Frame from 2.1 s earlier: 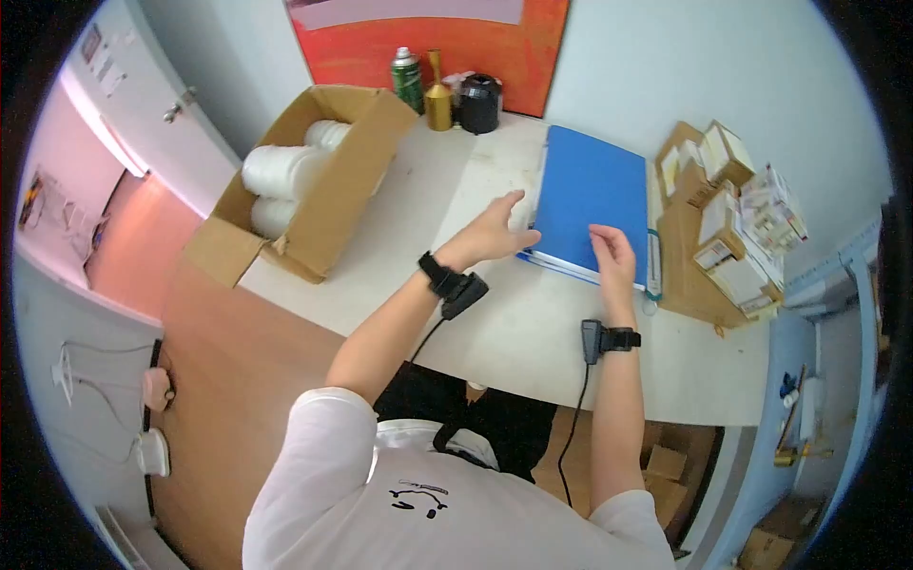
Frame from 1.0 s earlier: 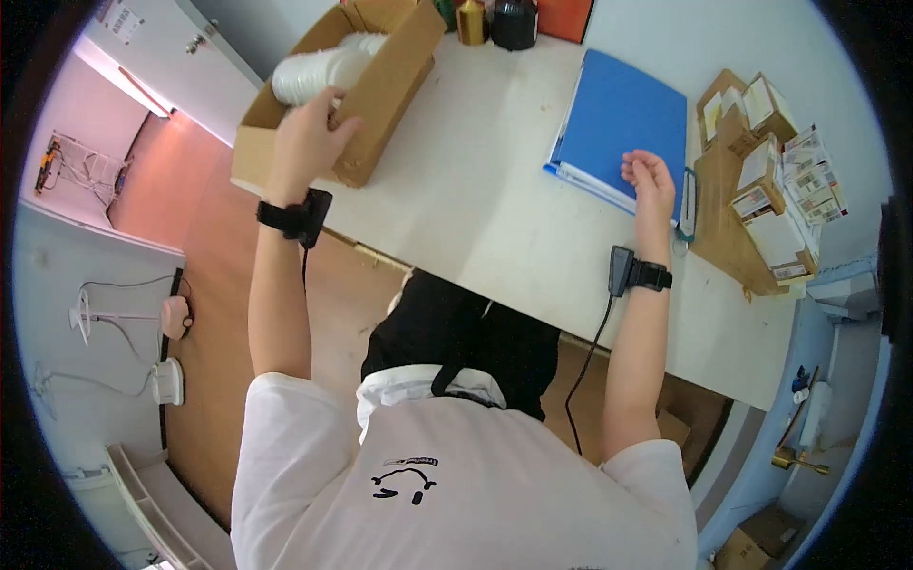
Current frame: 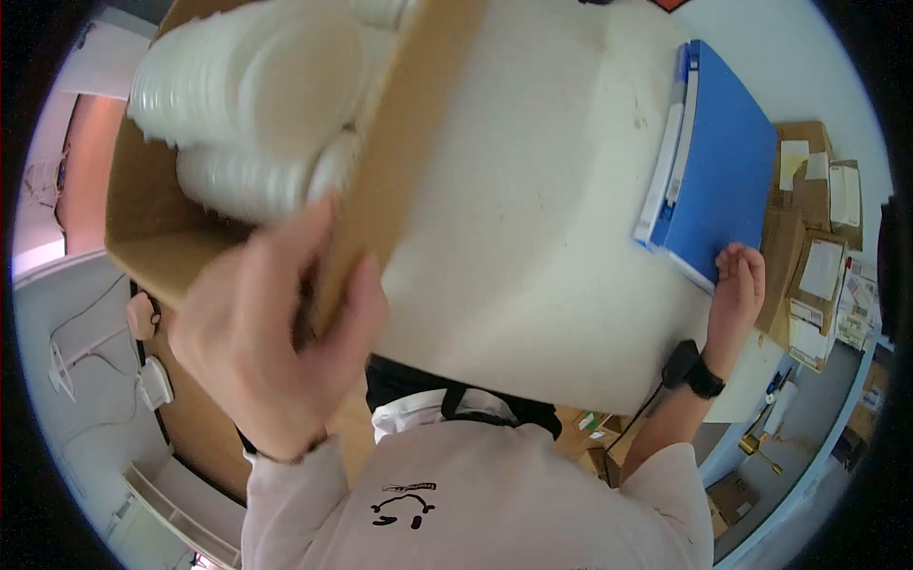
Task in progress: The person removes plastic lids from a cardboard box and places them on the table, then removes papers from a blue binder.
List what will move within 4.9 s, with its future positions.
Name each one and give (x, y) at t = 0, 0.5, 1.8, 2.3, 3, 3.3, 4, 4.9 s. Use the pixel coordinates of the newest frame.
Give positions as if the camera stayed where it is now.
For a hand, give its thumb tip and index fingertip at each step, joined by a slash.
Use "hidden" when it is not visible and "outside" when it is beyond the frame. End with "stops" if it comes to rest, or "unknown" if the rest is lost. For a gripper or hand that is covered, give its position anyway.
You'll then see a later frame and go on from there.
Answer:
open cardboard box: (285, 135) (295, 28) (198, 50) (213, 43) (282, 46) (135, 31) (171, 88) (382, 41)
long stack of translucent plastic lids: (250, 78) (242, 23) (163, 97) (107, 107) (141, 67) (90, 79) (275, 132) (564, 187)
medium stack of white plastic lids: (257, 182) (224, 137) (107, 228) (107, 228) (69, 251) (49, 266) hidden hidden
left hand: (344, 265)/(317, 213) (327, 273)/(324, 172) (168, 372)/(160, 323) (155, 356)/(134, 271) (112, 193)/(130, 170) unknown
right hand: (743, 263)/(743, 250) (672, 212)/(673, 128) (231, 195)/outside (165, 194)/outside (52, 183)/(121, 136) unknown

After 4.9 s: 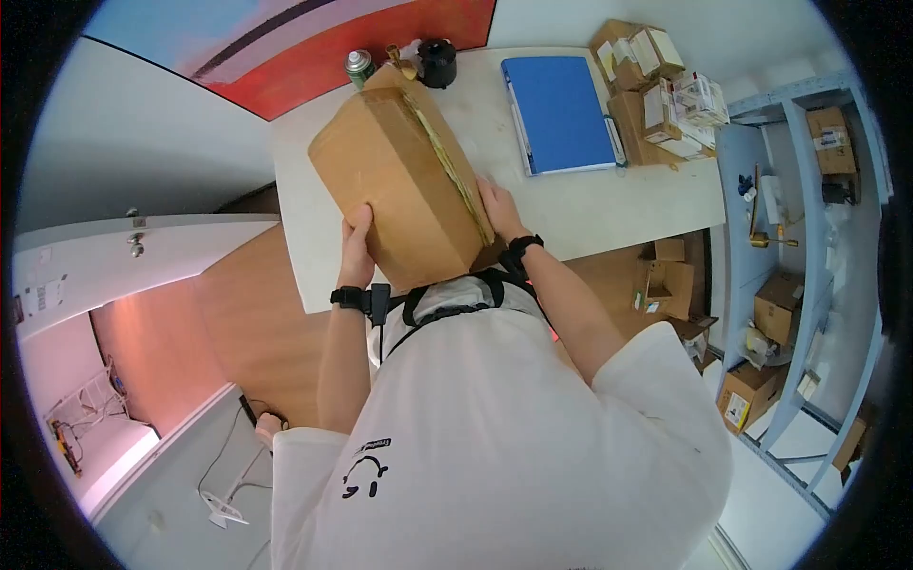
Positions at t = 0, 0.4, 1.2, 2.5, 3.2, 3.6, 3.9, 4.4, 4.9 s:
open cardboard box: (404, 182) (399, 182) (339, 219) (357, 212) (351, 211) (336, 211) stops
long stack of white plastic lids: hidden (477, 139) (450, 153) stops
long stack of translucent plastic lids: (469, 191) (500, 180) (477, 189) stops
medium stack of white plastic lids: hidden hidden hidden (353, 244) (509, 108) (507, 131) stops
short stack of white plastic lids: hidden hidden hidden hidden (360, 218) (360, 218) (364, 219) (350, 226) (441, 185)
left hand: (362, 209)/(369, 199) (359, 213)/(360, 201) (301, 252)/(300, 244) (317, 251)/(292, 231) (315, 249)/(289, 217) (303, 244)/(279, 208) (369, 238)/(355, 193) (357, 229)/(337, 218) (426, 197)/(424, 187)
right hand: (478, 181)/(476, 200) (480, 193)/(478, 209) (366, 255)/(382, 256) (378, 259)/(346, 220) (489, 137)/(534, 98) (507, 132)/(539, 111) (507, 158)/(533, 136) (471, 201)/(482, 168) (432, 220)/(442, 156)

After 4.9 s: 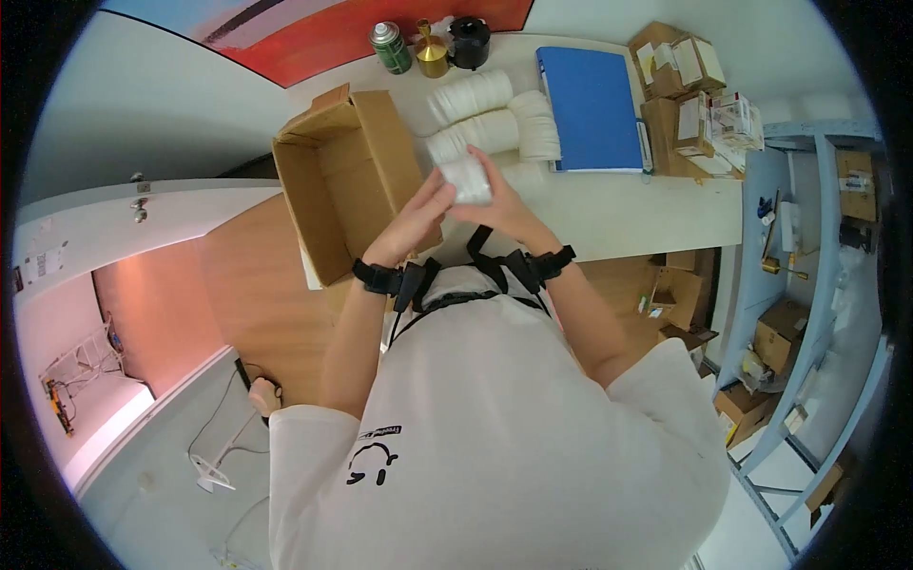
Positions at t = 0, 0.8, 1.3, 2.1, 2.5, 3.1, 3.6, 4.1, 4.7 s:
open cardboard box: (347, 188) (318, 187) (311, 179) stops
long stack of translucent plastic lids: (521, 180) (521, 180) (505, 194) (494, 200) (511, 200) (511, 204) (527, 193) (527, 191) (478, 205)
short stack of white plastic lids: (465, 180) (544, 188) (578, 194) stops
left hand: (447, 191)/(445, 176) (378, 227)/(389, 214) (395, 234)/(406, 212) (480, 224)/(462, 185) (461, 228)/(451, 194) (458, 232)/(452, 204) (452, 227)/(449, 209) (422, 222)/(415, 204) (474, 236)/(464, 181)
right hand: (452, 217)/(469, 148) (528, 199)/(556, 166) (474, 214)/(462, 204) (487, 225)/(484, 188) (496, 228)/(496, 193) (463, 235)/(453, 203) (484, 217)/(478, 197) (501, 195)/(537, 170) (488, 211)/(482, 179)

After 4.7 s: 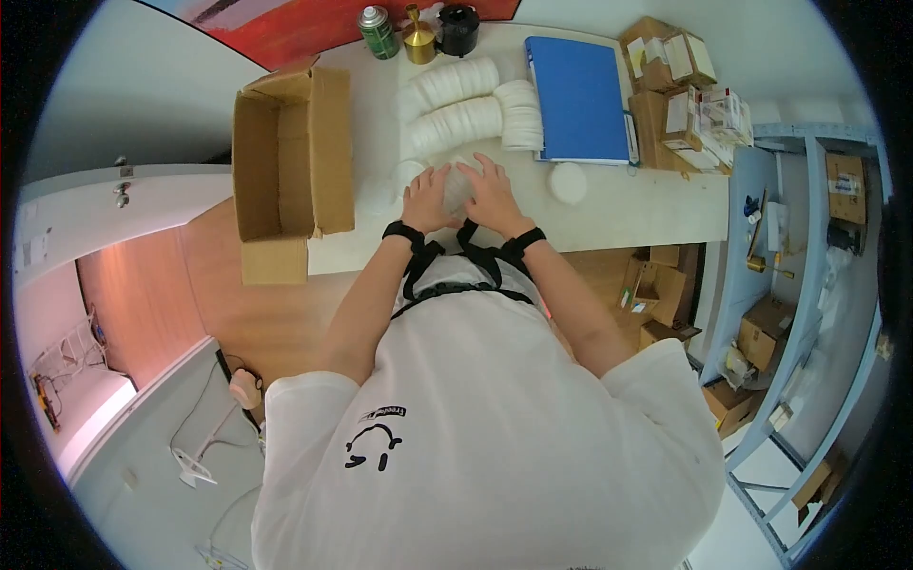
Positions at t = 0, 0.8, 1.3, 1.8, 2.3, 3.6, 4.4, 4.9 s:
long stack of translucent plastic lids: (459, 190) (427, 159) (429, 177) (417, 159) hidden hidden hidden hidden
left hand: (454, 222)/(446, 166) (420, 192)/(407, 149) (430, 200)/(421, 154) (422, 174)/(417, 139) (409, 180)/(405, 143) (414, 172)/(407, 167) (417, 175)/(410, 170) (428, 207)/(413, 163)
right hand: (469, 196)/(464, 164) (484, 170)/(486, 137) (437, 195)/(428, 153) (452, 165)/(455, 129) (423, 181)/(406, 140) (452, 162)/(456, 127) (447, 182)/(445, 140) (498, 191)/(530, 152)

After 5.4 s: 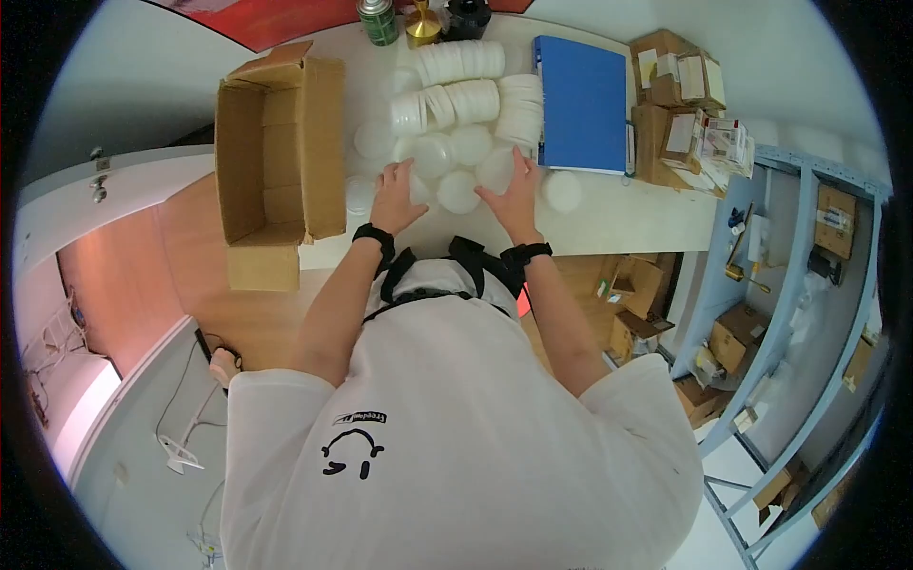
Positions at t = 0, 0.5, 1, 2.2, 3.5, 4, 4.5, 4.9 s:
left hand: (429, 209)/(407, 160) (427, 195)/(409, 163) (380, 160)/(384, 169) (396, 131)/(387, 118) (390, 142)/(382, 137) (410, 142)/(378, 118) (412, 133)/(375, 99) (459, 148)/(446, 100)
right hand: (479, 189)/(519, 148) (434, 179)/(436, 181) (438, 173)/(464, 147) (412, 152)/(397, 108) (413, 184)/(438, 134) (459, 125)/(466, 91) (476, 112)/(457, 79) (449, 156)/(436, 111)

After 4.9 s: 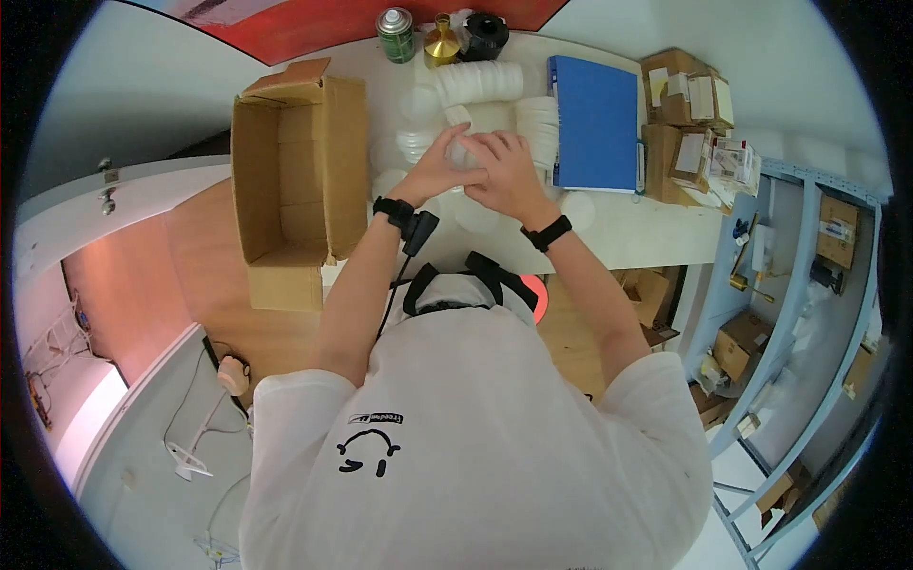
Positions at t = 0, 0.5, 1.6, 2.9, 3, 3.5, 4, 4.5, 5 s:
long stack of white plastic lids: (471, 142) (472, 130) (473, 130) (483, 134) (483, 134) (464, 131) (447, 163) (457, 172) (447, 190)
left hand: (483, 175)/(468, 124) (445, 187)/(459, 182) (417, 162)/(407, 158) (447, 188)/(433, 166) (442, 180)/(435, 167) (431, 171)/(397, 147) (435, 178)/(408, 147) (436, 184)/(435, 156) (435, 191)/(449, 159)
right hand: (473, 183)/(462, 140) (448, 189)/(460, 154) (464, 159)/(485, 124) (441, 216)/(460, 162) (438, 223)/(445, 166) (451, 143)/(485, 102) (449, 190)/(460, 145) (465, 188)/(484, 159) (434, 221)/(451, 162)

